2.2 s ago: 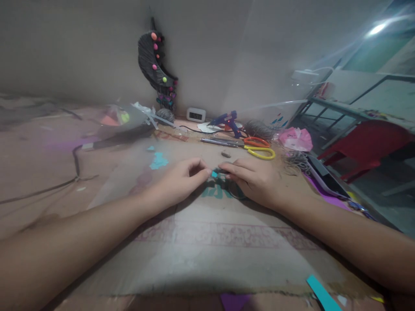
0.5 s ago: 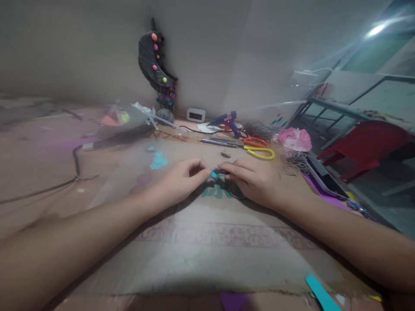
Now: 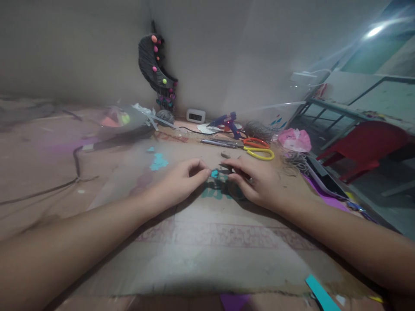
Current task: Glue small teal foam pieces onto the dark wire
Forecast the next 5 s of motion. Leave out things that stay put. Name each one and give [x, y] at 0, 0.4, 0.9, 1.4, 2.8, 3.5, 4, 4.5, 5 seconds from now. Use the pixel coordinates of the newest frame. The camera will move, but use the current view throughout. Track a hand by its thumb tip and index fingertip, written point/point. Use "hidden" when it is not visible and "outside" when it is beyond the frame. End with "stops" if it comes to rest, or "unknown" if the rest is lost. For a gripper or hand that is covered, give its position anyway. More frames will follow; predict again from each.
small dark metal thread snips: [228, 169] [234, 165] [230, 192] [235, 169] [233, 174] [225, 171] stops
left hand: [213, 170]/[208, 181] [214, 170]/[209, 178] [218, 176]/[214, 183] [215, 176]/[217, 180] [217, 178]/[215, 181] [213, 176]/[211, 181] stops
right hand: [230, 175]/[222, 164] [222, 171]/[219, 175] [231, 180]/[220, 181] [226, 172]/[224, 176] [220, 176]/[220, 180] [225, 175]/[218, 166] [224, 178]/[218, 170] stops

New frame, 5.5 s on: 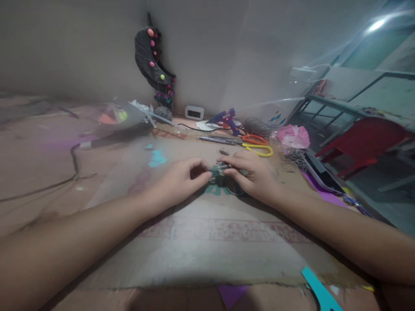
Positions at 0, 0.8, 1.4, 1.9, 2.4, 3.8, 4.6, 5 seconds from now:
small dark metal thread snips: [226, 168] [224, 173] [228, 166] [233, 166] [233, 174] [223, 166] stops
right hand: [224, 171]/[218, 162] [220, 176]/[215, 168] [223, 170]/[217, 160] [221, 170]/[217, 170] [215, 175]/[217, 178] [222, 172]/[217, 167] [226, 168]/[219, 162] [224, 170]/[218, 166]

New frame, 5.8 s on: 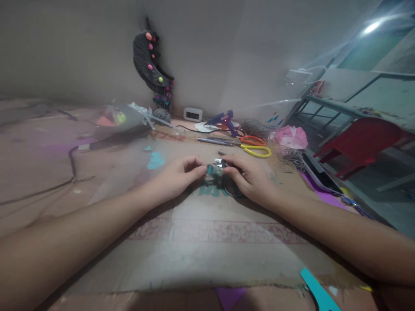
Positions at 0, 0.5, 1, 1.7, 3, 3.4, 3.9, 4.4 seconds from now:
small dark metal thread snips: [222, 164] [232, 170] [231, 174] [221, 166] [220, 169] [221, 165] [221, 167] [220, 169]
left hand: [210, 168]/[206, 175] [212, 173]/[209, 173] [213, 177]/[210, 179] [209, 170]/[206, 176] [209, 172]/[206, 177] stops
right hand: [224, 168]/[217, 163] [218, 175]/[217, 166] [218, 176]/[215, 177] [223, 169]/[216, 166] [220, 172]/[214, 171] [224, 167]/[215, 165] [221, 171]/[214, 169] [220, 171]/[214, 170]

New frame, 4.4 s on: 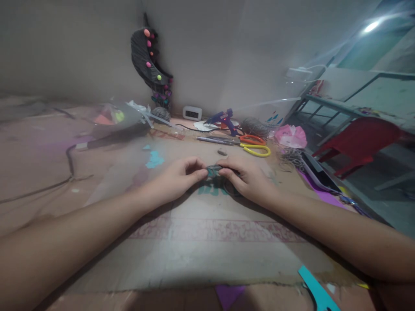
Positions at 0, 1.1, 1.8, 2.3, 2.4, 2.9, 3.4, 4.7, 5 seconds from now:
right hand: [220, 170]/[213, 169] [221, 169]/[214, 167] [220, 170]/[214, 169] [222, 166]/[215, 163] [222, 166]/[215, 164] [221, 169]/[217, 165] [223, 168]/[220, 162] [222, 168]/[219, 159] [221, 169]/[218, 163]

